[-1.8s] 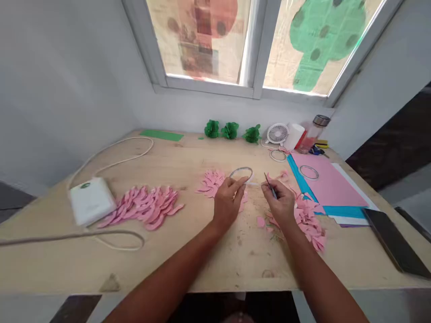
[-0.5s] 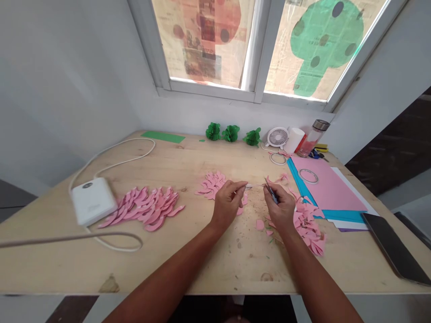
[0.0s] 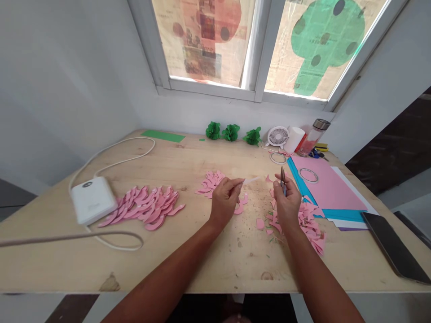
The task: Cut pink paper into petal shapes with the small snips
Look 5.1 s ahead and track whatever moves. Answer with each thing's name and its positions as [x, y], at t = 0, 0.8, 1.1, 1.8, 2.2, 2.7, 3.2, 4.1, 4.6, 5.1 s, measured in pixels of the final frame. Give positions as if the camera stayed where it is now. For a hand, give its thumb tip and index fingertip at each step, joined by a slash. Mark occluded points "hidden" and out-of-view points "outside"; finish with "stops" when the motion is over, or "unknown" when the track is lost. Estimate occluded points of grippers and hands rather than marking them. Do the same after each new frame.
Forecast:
small thread snips with dark blue handles: [283, 181] [261, 182] stops
right hand: [275, 182]/[274, 177] [264, 185]/[255, 188] [264, 186]/[254, 189] [263, 187]/[254, 190] [263, 186]/[255, 190] [262, 187]/[256, 189] [259, 188]/[254, 190] stops

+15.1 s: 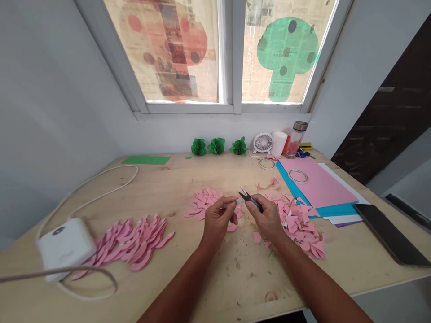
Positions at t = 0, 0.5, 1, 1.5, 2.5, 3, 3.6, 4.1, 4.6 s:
small thread snips with dark blue handles: [250, 199] [249, 199] [247, 199] [248, 199] [248, 199] [249, 199] [250, 199] [275, 184] [276, 185]
thin roll of tape: [236, 201] [234, 199] [234, 199] [234, 199] [235, 199] [235, 199] [235, 197] [239, 197] [252, 200]
left hand: [237, 204]/[239, 201] [233, 202]/[234, 198] [234, 202]/[235, 199] [234, 203]/[235, 199] [234, 203]/[236, 199] [235, 203]/[237, 200] [232, 204]/[234, 200] [250, 207]/[255, 201] [262, 207]/[268, 200]
right hand: [247, 203]/[244, 205] [246, 204]/[245, 207] [246, 204]/[243, 207] [246, 204]/[244, 208] [247, 203]/[245, 208] [247, 202]/[247, 208] [248, 203]/[248, 207] [272, 186]/[270, 192] [272, 187]/[270, 193]

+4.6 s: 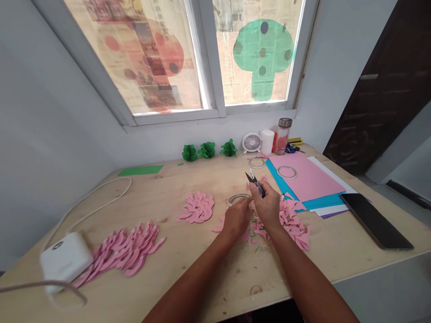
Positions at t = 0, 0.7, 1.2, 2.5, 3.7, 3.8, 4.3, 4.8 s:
small thread snips with dark blue handles: [256, 184] [255, 184] [252, 185] [227, 208] stops
left hand: [248, 206]/[255, 198] [251, 203]/[253, 201] [244, 202]/[250, 195] [213, 205]/[216, 200] [211, 202]/[213, 198] [212, 204]/[214, 198] stops
right hand: [252, 185]/[252, 192] [249, 186]/[251, 191] [248, 187]/[250, 192] [225, 212]/[231, 207] stops

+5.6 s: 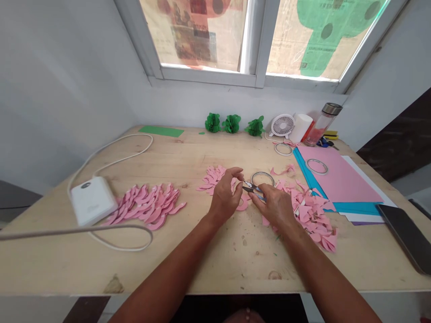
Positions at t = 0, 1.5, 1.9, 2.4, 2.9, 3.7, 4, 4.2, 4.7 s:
left hand: [239, 184]/[243, 172] [238, 183]/[237, 170] [245, 183]/[236, 170] [242, 181]/[233, 166] [244, 182]/[234, 166] [247, 186]/[240, 170] stops

